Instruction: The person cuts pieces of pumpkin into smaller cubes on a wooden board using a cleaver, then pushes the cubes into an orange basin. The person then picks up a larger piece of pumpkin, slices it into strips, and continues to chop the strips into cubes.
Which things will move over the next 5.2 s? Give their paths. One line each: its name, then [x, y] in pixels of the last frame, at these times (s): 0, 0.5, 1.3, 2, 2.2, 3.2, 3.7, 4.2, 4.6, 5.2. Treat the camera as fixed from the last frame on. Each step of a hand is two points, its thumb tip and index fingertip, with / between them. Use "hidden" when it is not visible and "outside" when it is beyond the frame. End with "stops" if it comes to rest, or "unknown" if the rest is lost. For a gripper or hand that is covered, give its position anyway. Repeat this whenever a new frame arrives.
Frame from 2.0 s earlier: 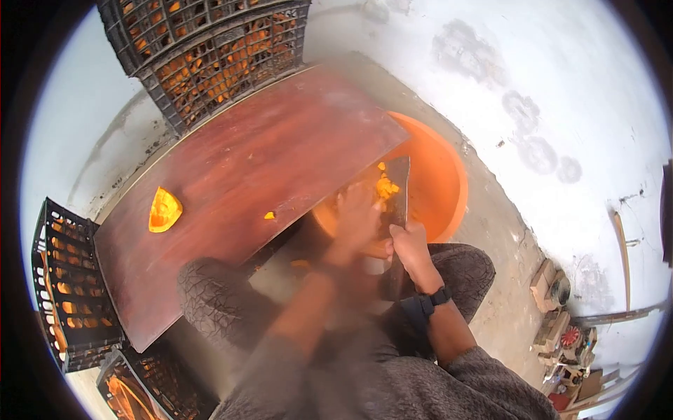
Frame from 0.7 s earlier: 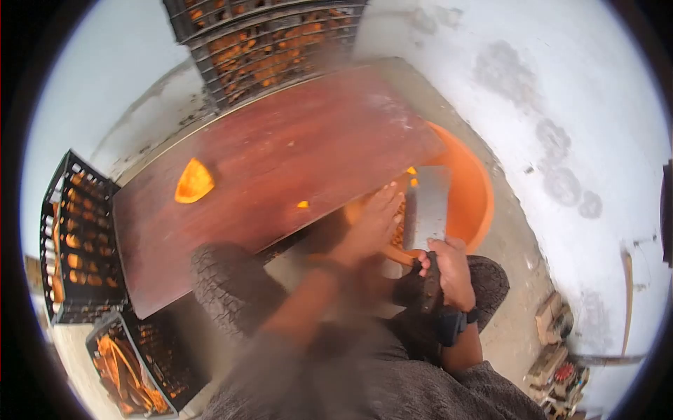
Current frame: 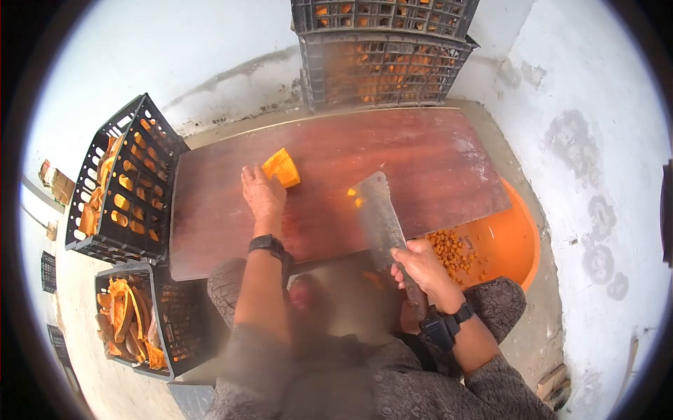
steel cleaver: [383, 223] [394, 209] [376, 215] [369, 216] [373, 213] [364, 217] [361, 211] [366, 212] [365, 212] [356, 213]
large pumpkin wedge: [281, 169] [297, 180] [323, 214] [328, 219] [329, 220] [327, 221] [329, 222] [327, 224] [334, 218] [340, 223]
left hand: [272, 178]/[257, 165] [285, 188]/[277, 176] [309, 225]/[299, 204] [310, 218]/[302, 215] [313, 221]/[305, 223] [321, 227]/[302, 215] [327, 230]/[307, 215] [322, 224]/[301, 203] [340, 240]/[323, 211] [339, 249]/[336, 226]
right hand: [394, 251]/[395, 260] [401, 240]/[404, 252] [386, 246]/[396, 248] [385, 248]/[395, 252] [386, 248]/[395, 253] [377, 247]/[389, 259] [378, 245]/[390, 258] [381, 244]/[394, 259] [381, 245]/[396, 257] [375, 248]/[392, 255]

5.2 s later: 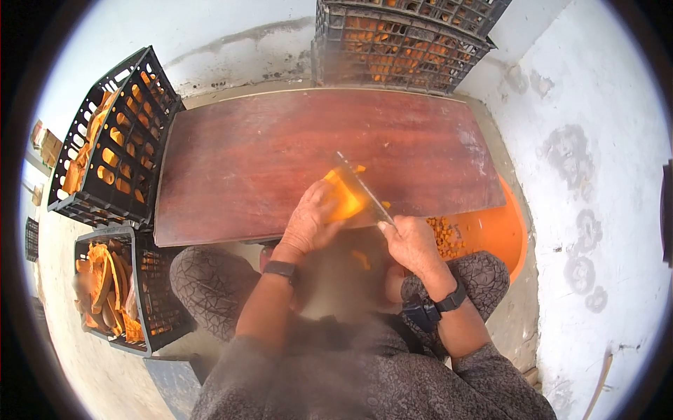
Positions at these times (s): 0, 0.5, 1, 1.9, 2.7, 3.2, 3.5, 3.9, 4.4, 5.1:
steel cleaver: [364, 187] [363, 182] [365, 185] [365, 182] [361, 185] [355, 180] [351, 178] [352, 179] [355, 181] [343, 177]
right hand: [380, 225]/[395, 234] [382, 218]/[396, 229] [382, 220]/[397, 230] [387, 215]/[395, 223] [382, 218]/[396, 226] [379, 215]/[392, 223] [378, 213]/[388, 219] [380, 211]/[390, 216] [383, 214]/[395, 214] [378, 212]/[380, 210]

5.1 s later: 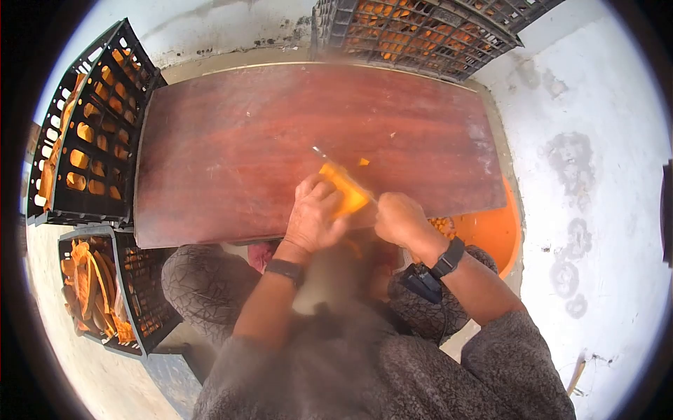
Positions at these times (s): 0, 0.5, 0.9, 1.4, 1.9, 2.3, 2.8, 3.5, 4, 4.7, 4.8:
steel cleaver: [346, 175] [335, 166] [343, 170] [349, 174] [359, 187] [358, 194] [360, 192] [355, 187] [354, 187] [340, 177] [340, 173]
right hand: [383, 219]/[385, 216] [375, 207]/[373, 201] [377, 213]/[376, 209] [382, 216]/[382, 212] [394, 235]/[399, 234] [390, 239]/[397, 237] [390, 237]/[398, 238] [389, 233]/[393, 230] [389, 233]/[392, 228] [378, 218]/[378, 214] [375, 214]/[374, 210]

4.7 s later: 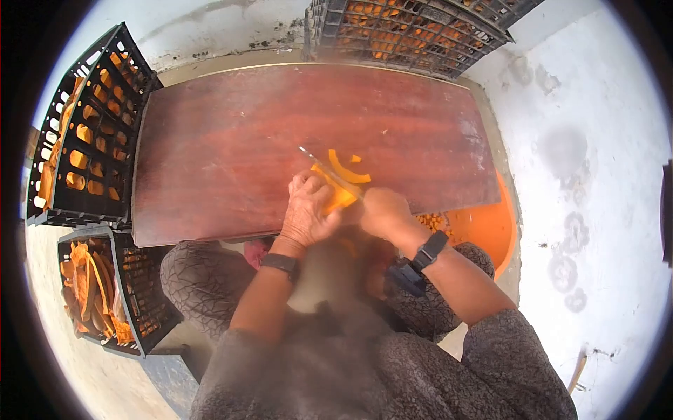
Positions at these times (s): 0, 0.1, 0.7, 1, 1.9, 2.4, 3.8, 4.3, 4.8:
steel cleaver: [331, 173] [331, 170] [329, 167] [338, 163] [346, 190] [346, 191] [340, 188] [338, 185] [320, 174]
large pumpkin wedge: [333, 191] [336, 195] [341, 197] [339, 212] [331, 220] [333, 216] [334, 197] [341, 202] [343, 201]
right hand: [370, 213]/[369, 209] [366, 209]/[365, 205] [364, 206]/[363, 201] [368, 204]/[367, 201] [378, 234]/[387, 232] [379, 235]/[386, 235] [379, 231]/[380, 227] [377, 228]/[377, 221] [358, 212]/[358, 208]

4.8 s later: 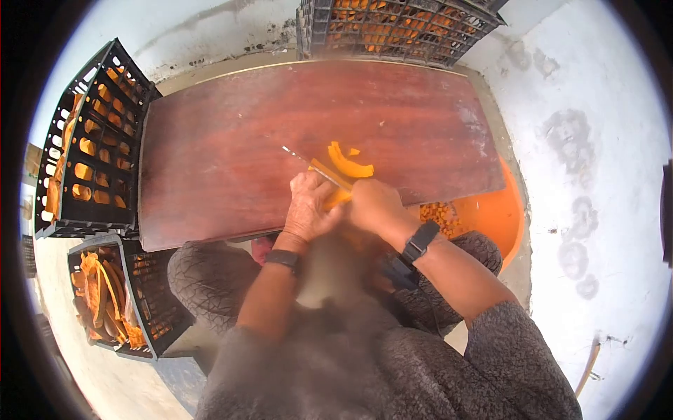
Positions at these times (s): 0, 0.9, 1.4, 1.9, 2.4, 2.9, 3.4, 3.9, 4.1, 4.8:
steel cleaver: [318, 169] [322, 170] [320, 162] [332, 161] [342, 166] [393, 162] [400, 163] stops
large pumpkin wedge: [330, 190] [333, 190] [330, 191] [330, 191] [314, 179] [267, 167] [241, 169] stops
thick curved pumpkin strip: [348, 165] [348, 165] [348, 165] [348, 165] [348, 165] [348, 165] [359, 168] [319, 157] [304, 154] [296, 166]
thin pumpkin strip: hidden hidden hidden hidden [337, 170] [337, 170] [353, 179] [320, 168] [305, 168] [360, 186]
left hand: [338, 206]/[334, 190] [338, 207]/[336, 191] [339, 206]/[334, 192] [338, 211]/[333, 194] [323, 205]/[324, 189] [308, 185]/[312, 161] [349, 184]/[361, 161] [319, 180]/[315, 157] [305, 177]/[301, 154] [357, 194]/[360, 176]
right hand: [358, 204]/[358, 200] [361, 209]/[363, 204] [353, 203]/[357, 197] [362, 197]/[368, 198] [368, 202]/[380, 210] [401, 196]/[410, 209] [404, 195]/[409, 207] stops

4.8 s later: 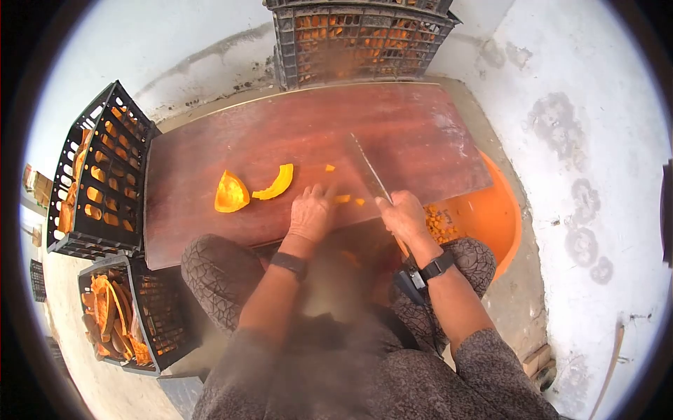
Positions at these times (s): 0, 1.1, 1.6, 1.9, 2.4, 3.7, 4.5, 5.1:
steel cleaver: [370, 171] [374, 169] [359, 174] [354, 182] [350, 187] [344, 177] [351, 186] [349, 174]
left hand: [333, 205]/[334, 187] [329, 222]/[331, 198] [338, 234]/[336, 202] [331, 227]/[339, 204] [333, 214]/[332, 206] [333, 208]/[333, 204] stops
right hand: [378, 200]/[384, 208] [382, 203]/[386, 208] [378, 213]/[387, 218] [372, 219]/[381, 225] [371, 222]/[381, 229] [366, 212]/[371, 217] [370, 222]/[382, 228] [365, 209]/[371, 216]

